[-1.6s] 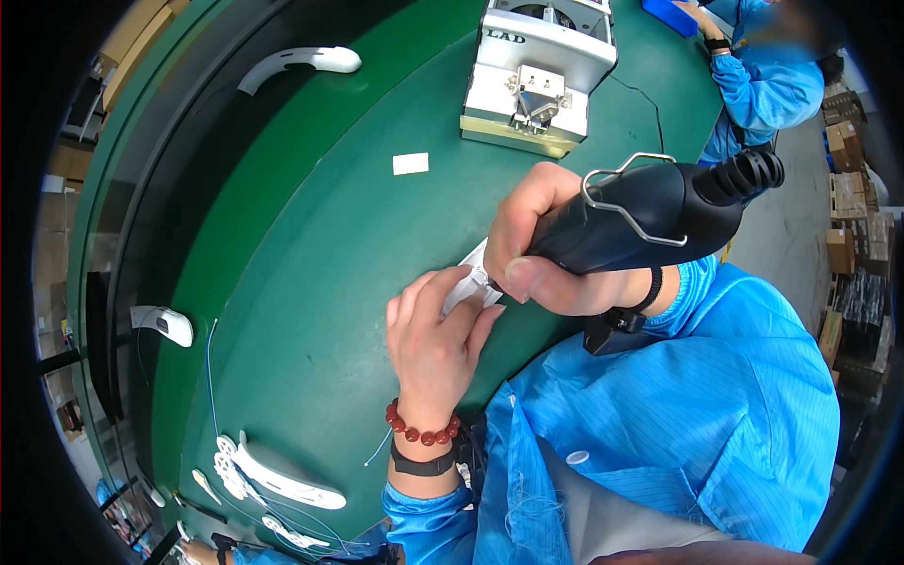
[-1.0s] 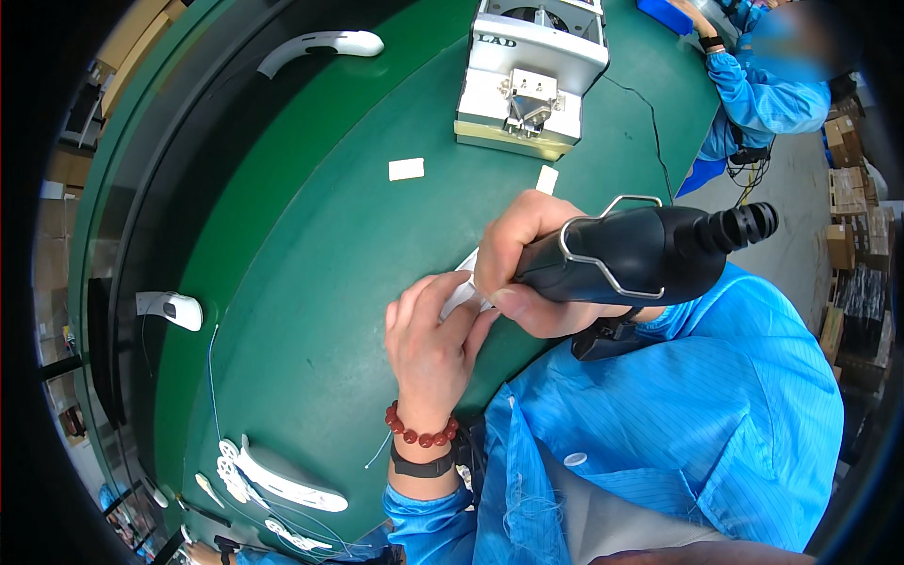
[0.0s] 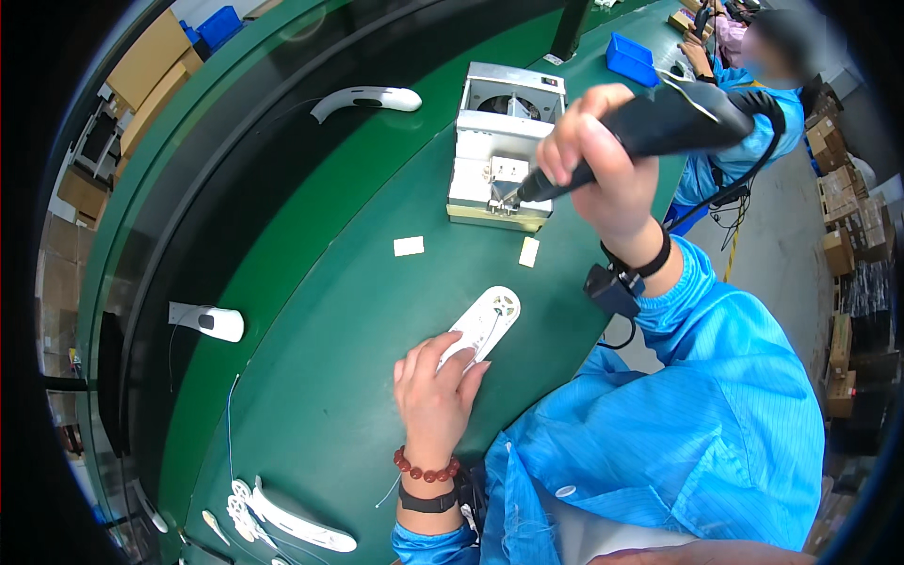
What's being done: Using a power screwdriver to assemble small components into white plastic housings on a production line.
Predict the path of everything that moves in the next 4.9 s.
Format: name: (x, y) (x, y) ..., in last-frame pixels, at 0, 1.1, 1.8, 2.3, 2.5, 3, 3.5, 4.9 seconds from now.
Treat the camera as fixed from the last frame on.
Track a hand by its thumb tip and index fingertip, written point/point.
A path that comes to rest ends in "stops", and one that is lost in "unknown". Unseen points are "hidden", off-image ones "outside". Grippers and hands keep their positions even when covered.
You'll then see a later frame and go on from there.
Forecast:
black power screwdriver: (643, 130) (561, 130) (634, 238) (694, 215) (686, 244) (625, 226) (451, 307) (436, 373)
white plastic housing with wire: (477, 331) (477, 343) (456, 370) (303, 196) (331, 185) (314, 177) stops
white plastic housing with wire: (208, 321) (208, 321) (208, 321) (208, 321) (208, 321) (260, 235) (205, 320) (371, 438)
left hand: (477, 368)/(470, 355) (480, 381)/(476, 356) (452, 399)/(408, 363) (267, 245)/(252, 199) (287, 238)/(271, 197) (244, 267)/(251, 243) (266, 267)/(266, 262) (405, 443)/(361, 430)
right hand: (581, 128)/(586, 122) (500, 154)/(510, 160) (628, 198)/(600, 179) (605, 221)/(589, 199) (558, 250)/(577, 197) (430, 282)/(459, 256) (567, 203)/(540, 204) (354, 406)/(364, 387)

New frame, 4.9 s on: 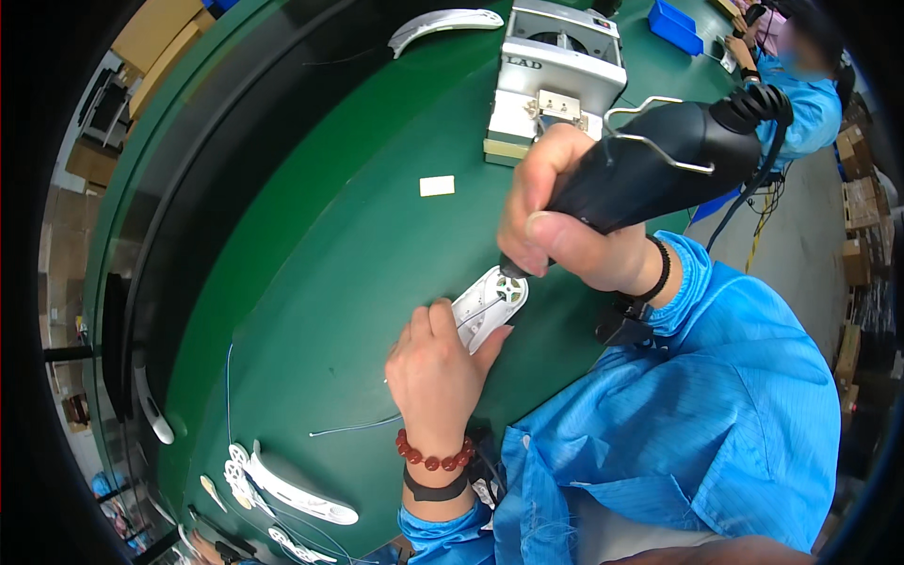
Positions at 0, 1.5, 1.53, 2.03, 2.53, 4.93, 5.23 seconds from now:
black power screwdriver: (638, 169) (684, 113) (709, 102) (667, 53) (654, 51) (450, 214) (443, 221)
white plastic housing with wire: (480, 311) (487, 308) (487, 306) (487, 300) (487, 302) (527, 294) (663, 305)
left hand: (498, 333)/(451, 315) (493, 339)/(459, 303) (492, 338)/(461, 303) (492, 342)/(475, 318) (491, 343)/(473, 319) (406, 317)/(399, 310) (425, 315)/(419, 309)
right hand: (522, 222)/(535, 199) (564, 138)/(570, 121) (602, 105)/(602, 91) (592, 52)/(602, 44) (576, 49)/(586, 42) (394, 286)/(412, 271) (395, 293)/(413, 286)

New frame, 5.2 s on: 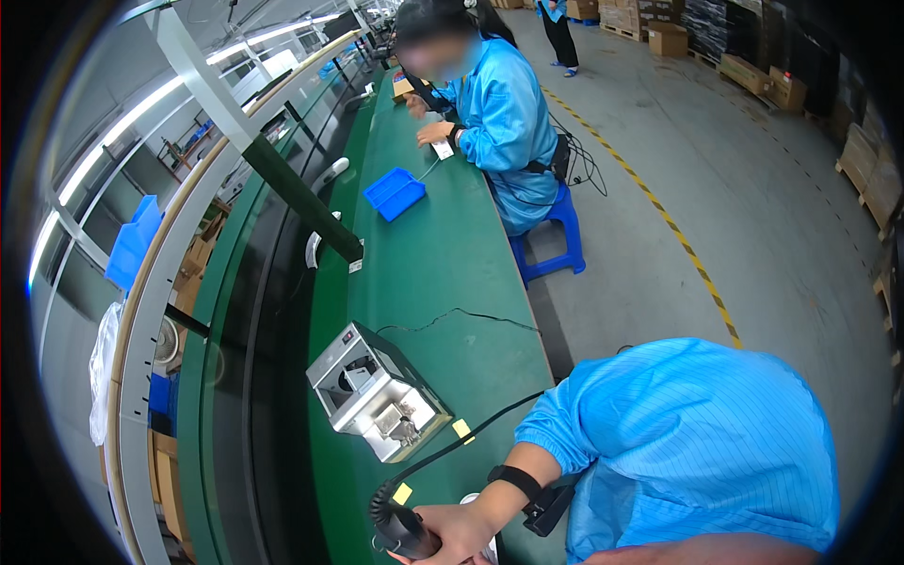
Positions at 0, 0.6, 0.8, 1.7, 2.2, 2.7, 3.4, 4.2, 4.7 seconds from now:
black power screwdriver: (404, 533) (413, 553) (445, 468) (454, 502) (479, 512) (485, 513) (359, 369) (448, 471) (451, 477)
white plastic housing with wire: (477, 520) (472, 518) (480, 521) (480, 527) (477, 522) (488, 540) (486, 520) stops
left hand: (472, 543)/(466, 543) (499, 547)/(471, 551) (505, 523)/(460, 530) (508, 525)/(461, 537) (504, 524)/(459, 532) (505, 537)/(465, 538) (508, 530)/(461, 537) stops
right hand: outside/(422, 563) outside (431, 532)/(428, 519) (458, 550)/(446, 536) (473, 558)/(451, 545) (462, 563)/(447, 551) (343, 416)/(349, 412) (448, 530)/(429, 509) (454, 535)/(438, 521)

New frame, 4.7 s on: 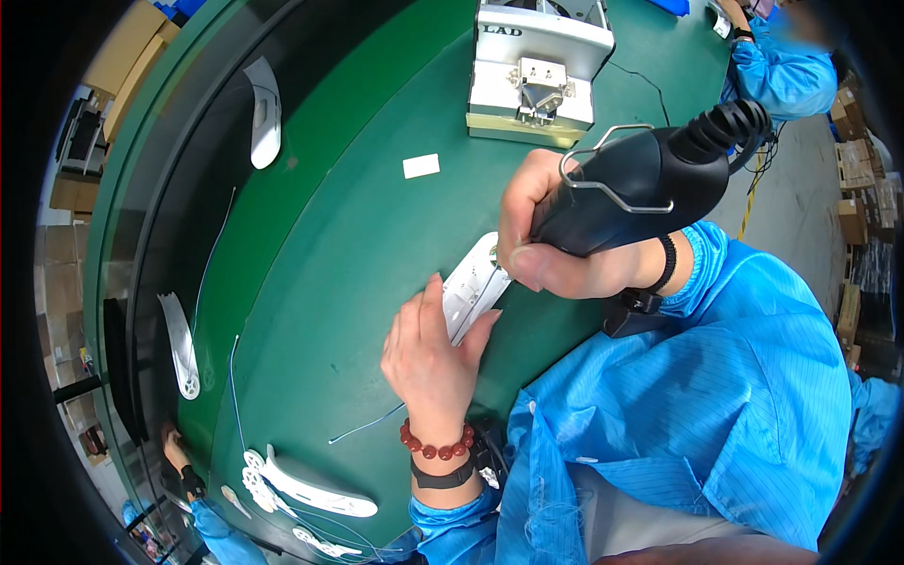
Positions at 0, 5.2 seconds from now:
black power screwdriver: (629, 191) (531, 69)
white plastic housing with wire: (473, 285) (186, 259)
white plastic housing with wire: (179, 346) (264, 83)
left hand: (489, 314)/(436, 278) (319, 125)/(294, 113)
right hand: (513, 264)/(519, 226) (587, 76)/(580, 63)

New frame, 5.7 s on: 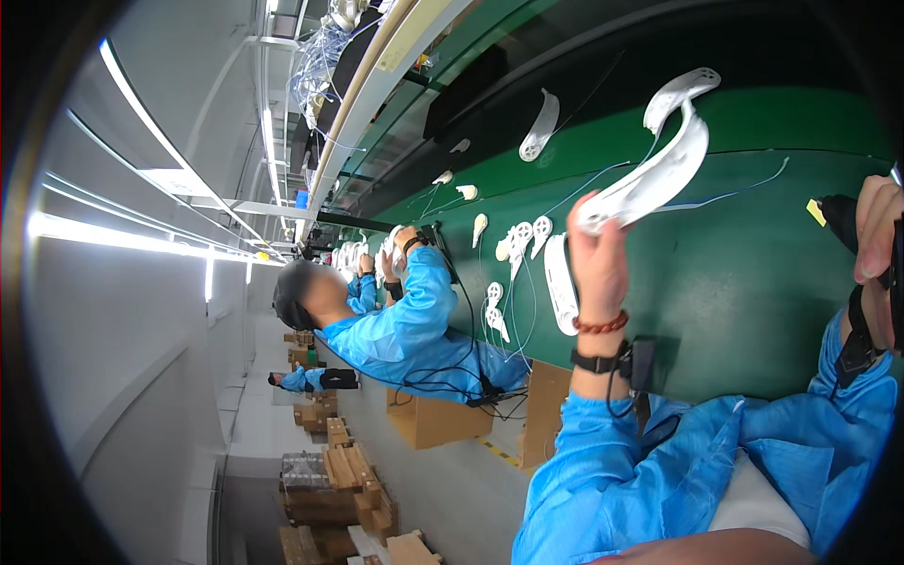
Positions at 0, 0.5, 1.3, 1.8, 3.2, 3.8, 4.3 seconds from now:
black power screwdriver: hidden (863, 269) (860, 277) (851, 303) (871, 318) (869, 303) hidden
white plastic housing with wire: (653, 177) (716, 315) (746, 296) (746, 297) (746, 293) (751, 297) (757, 295)
left hand: (615, 220)/(597, 192) (728, 311)/(741, 269) (776, 286)/(769, 275) (782, 310)/(775, 279) (768, 300)/(773, 279) (765, 330)/(772, 297) (740, 315)/(744, 286)

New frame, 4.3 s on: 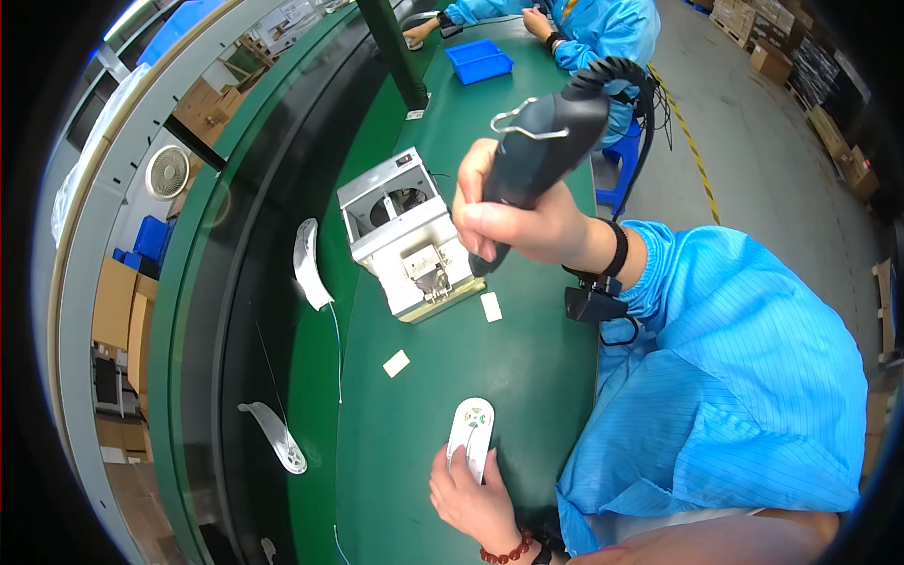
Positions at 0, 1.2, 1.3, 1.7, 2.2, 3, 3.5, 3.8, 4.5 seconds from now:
black power screwdriver: (530, 162) (391, 193) (374, 208) (457, 364) (429, 364) (428, 424) (426, 480) (407, 489) (384, 551)
white plastic housing with wire: (469, 438) (473, 438) (481, 432) (489, 443) (494, 427) (463, 466) (450, 502) (442, 523) outside
white plastic housing with wire: (275, 435) (275, 435) (275, 435) (275, 435) (275, 435) (275, 435) (277, 341) (279, 373) outside
left hand: (489, 456)/(460, 454) (489, 456)/(459, 451) (494, 453)/(465, 449) (499, 448)/(474, 449) (498, 452)/(470, 451) (476, 479)/(448, 471) (288, 347)/(264, 348) (278, 406)/(271, 406) (366, 497)/(348, 481)
right hand: (461, 221)/(469, 204) (359, 263)/(376, 262) (359, 278)/(374, 275) (416, 450)/(411, 433) (411, 441)/(408, 422) (401, 482)/(402, 468) (444, 564)/(409, 518) (531, 519)/(490, 483) (384, 558)/(373, 542)

